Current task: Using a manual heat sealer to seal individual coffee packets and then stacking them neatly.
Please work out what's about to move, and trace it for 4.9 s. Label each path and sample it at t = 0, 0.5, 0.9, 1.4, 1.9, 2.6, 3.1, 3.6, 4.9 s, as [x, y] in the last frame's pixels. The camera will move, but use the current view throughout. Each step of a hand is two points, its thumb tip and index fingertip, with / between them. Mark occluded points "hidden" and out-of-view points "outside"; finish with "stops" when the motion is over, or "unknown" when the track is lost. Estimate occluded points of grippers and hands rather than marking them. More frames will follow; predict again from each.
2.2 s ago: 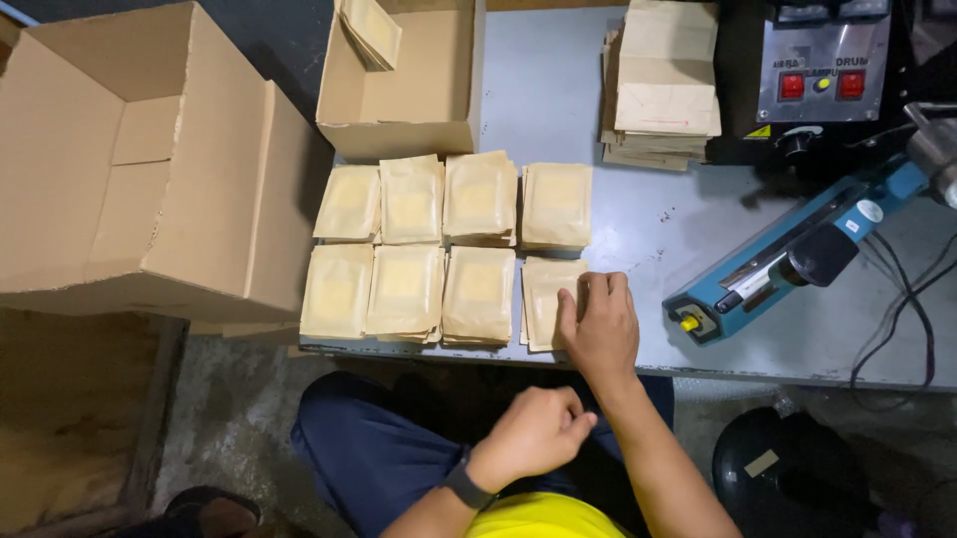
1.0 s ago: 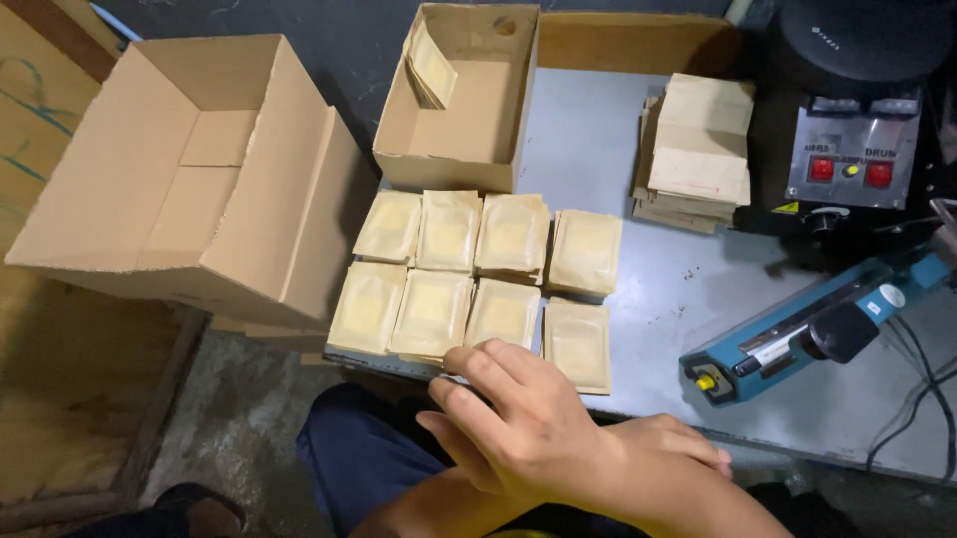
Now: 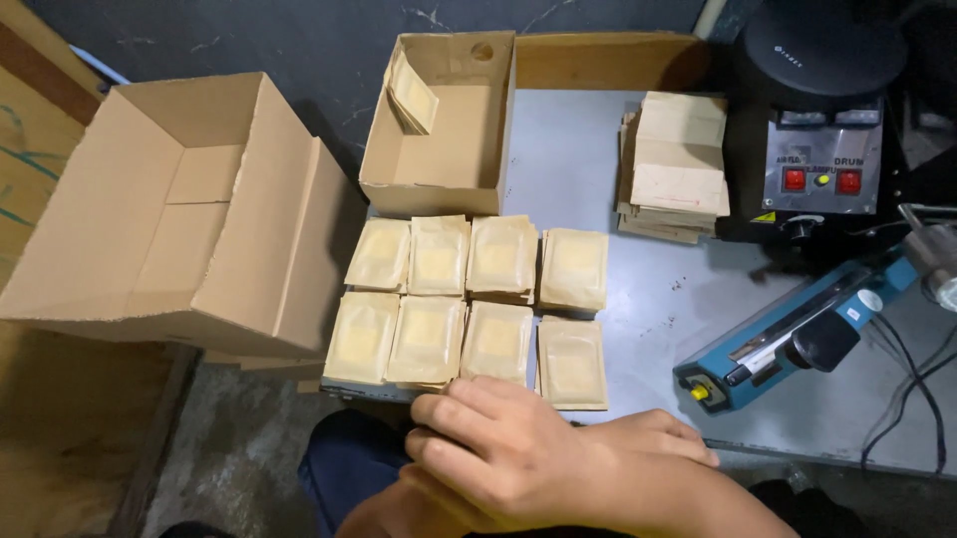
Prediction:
tan paper coffee packet: [414, 94] [414, 94] [411, 93] [415, 83] [440, 91] [596, 166] [689, 330] [752, 304] [767, 304]
blue heat sealer arm with black handle: [830, 335] [830, 335] [830, 335] [830, 335] [830, 335] [830, 335] [830, 335] [830, 335] [804, 355]
left hand: [550, 419]/[565, 430] [487, 163]/[492, 174] [447, 116]/[444, 119] [441, 103]/[434, 112] [443, 104]/[445, 108] [595, 134]/[601, 123] [676, 304]/[687, 262] [730, 303]/[722, 287] [745, 306]/[733, 291]
right hand: [400, 470]/[419, 447] [606, 339]/[604, 337] [618, 332]/[618, 337] [614, 316]/[610, 327] [616, 321]/[609, 331] [620, 319]/[657, 283] [706, 350]/[669, 347] [726, 416]/[732, 409] [716, 375]/[765, 354]

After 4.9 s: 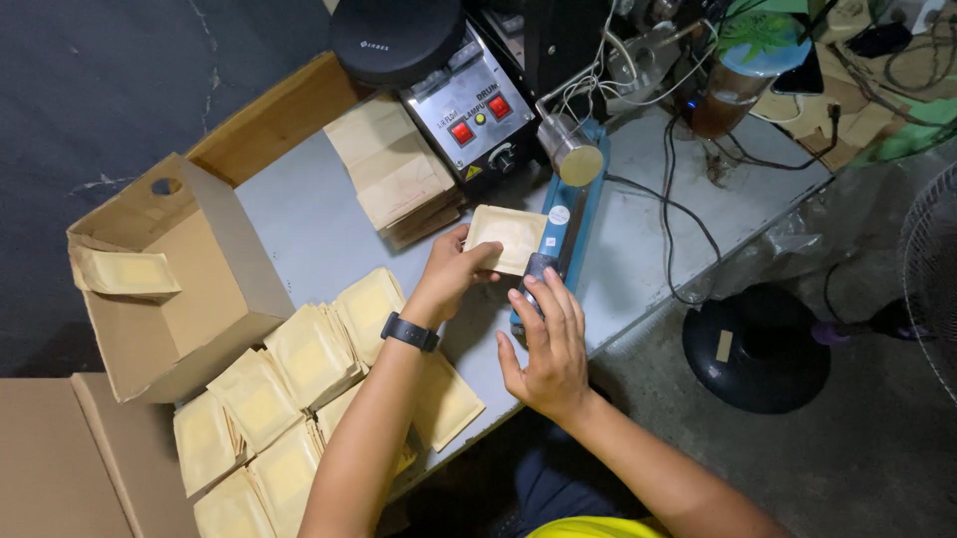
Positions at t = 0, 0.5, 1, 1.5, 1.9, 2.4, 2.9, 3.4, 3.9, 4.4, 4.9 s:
tan paper coffee packet: [505, 239] [509, 240] [508, 239] [508, 242] [509, 240] [518, 245] stops
left hand: [505, 244]/[497, 233] [508, 244]/[500, 232] [508, 244]/[502, 233] [509, 245]/[502, 235] [509, 244]/[501, 233] [498, 218]/[505, 231] stops
right hand: [501, 330]/[510, 293] [504, 329]/[512, 294] [501, 332]/[511, 294] [504, 334]/[512, 295] [506, 335]/[511, 296] [508, 331]/[510, 301] [511, 331]/[512, 307] [511, 329]/[511, 307] [512, 329]/[510, 306] [531, 339]/[513, 307] [530, 341]/[511, 308]

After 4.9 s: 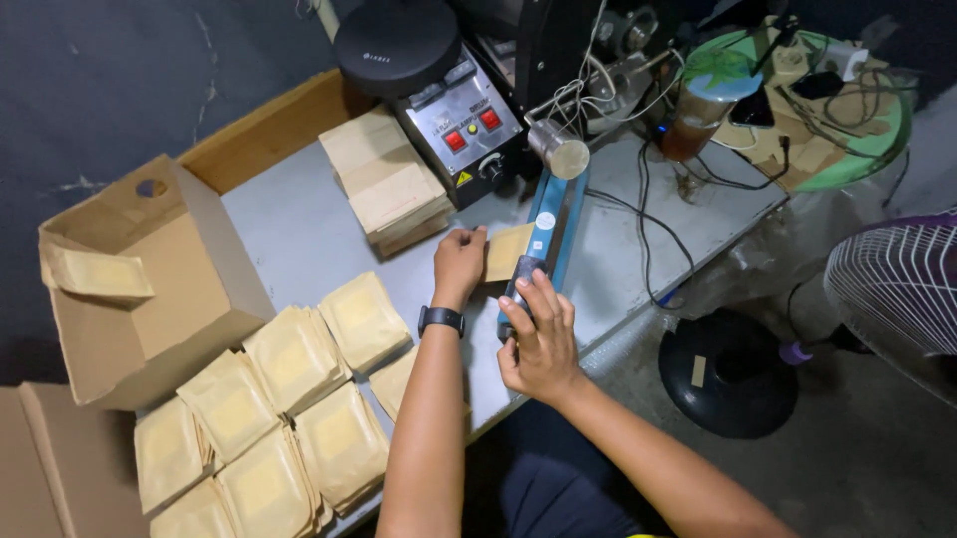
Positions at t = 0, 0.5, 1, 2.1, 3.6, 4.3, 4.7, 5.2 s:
tan paper coffee packet: [507, 253] [507, 252] [509, 252] [509, 251] [468, 249] [492, 251] [496, 238] [497, 235]
left hand: [485, 228]/[482, 239] [487, 229]/[482, 238] [488, 230]/[483, 238] [490, 233]/[485, 238] [450, 261]/[457, 240] [479, 269]/[486, 227] [493, 246]/[487, 225] [496, 242]/[486, 219]
right hand: [516, 337]/[499, 299] [515, 340]/[499, 300] [514, 342]/[499, 300] [511, 344]/[501, 302] [484, 311]/[502, 267] [486, 317]/[497, 279] [493, 325]/[495, 286] [496, 328]/[494, 290]

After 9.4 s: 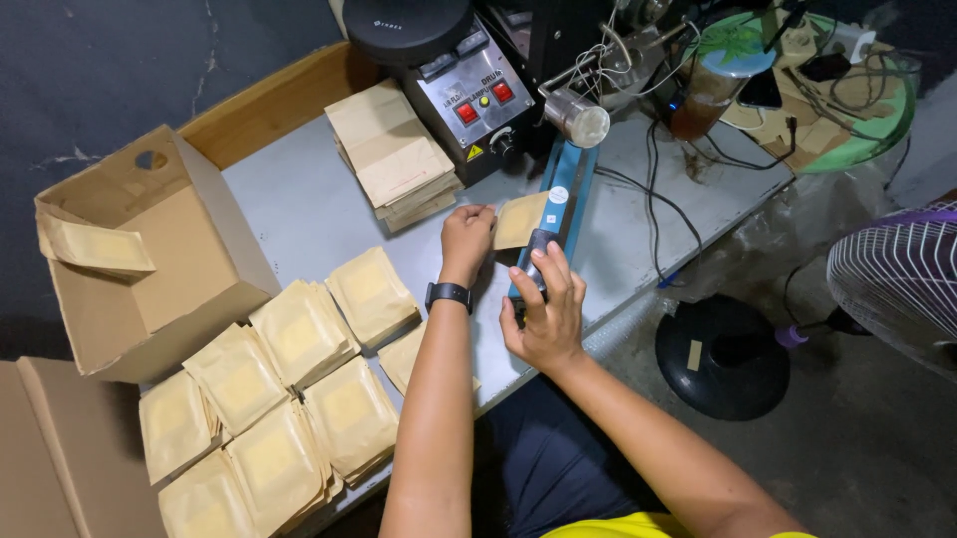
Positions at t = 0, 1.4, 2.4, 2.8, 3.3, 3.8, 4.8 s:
tan paper coffee packet: [519, 221] [520, 220] [515, 221] [505, 213] [430, 259] [452, 345] [528, 439]
blue heat sealer arm with black handle: [543, 244] [543, 242] [541, 243] [545, 242] [556, 219] stops
left hand: [494, 209]/[489, 211] [495, 211]/[489, 209] [499, 212]/[493, 210] [491, 207]/[478, 195] [382, 247]/[377, 228] [412, 343]/[407, 324] [454, 363]/[434, 359]
right hand: [506, 296]/[510, 268] [509, 296]/[511, 271] [510, 297]/[509, 271] [515, 308]/[511, 266] [515, 316]/[545, 261] [502, 352]/[499, 318] [551, 413]/[541, 413]

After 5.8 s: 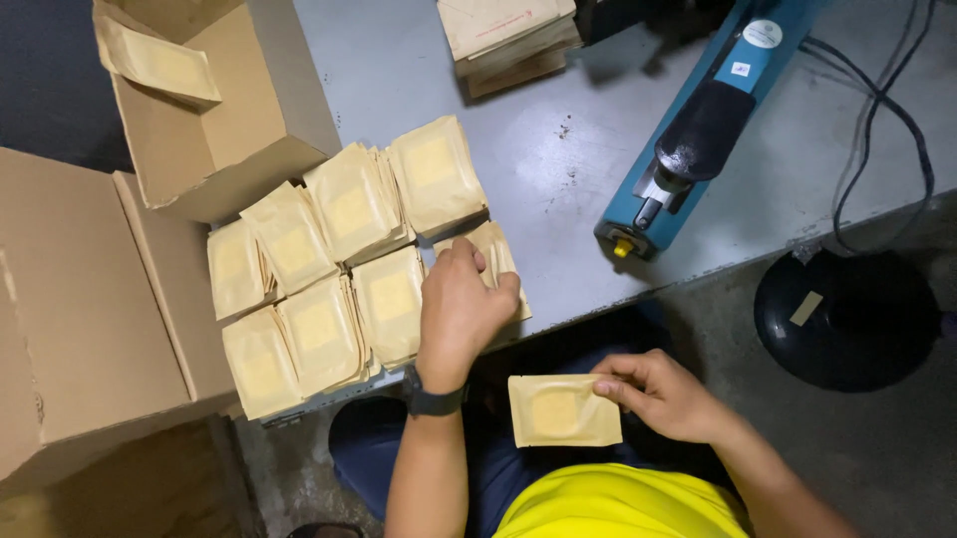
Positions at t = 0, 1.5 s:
tan paper coffee packet: [565, 409] [489, 286]
left hand: [501, 275]/[481, 273] [461, 335]/[415, 301]
right hand: [595, 384]/[588, 394] [515, 275]/[513, 253]

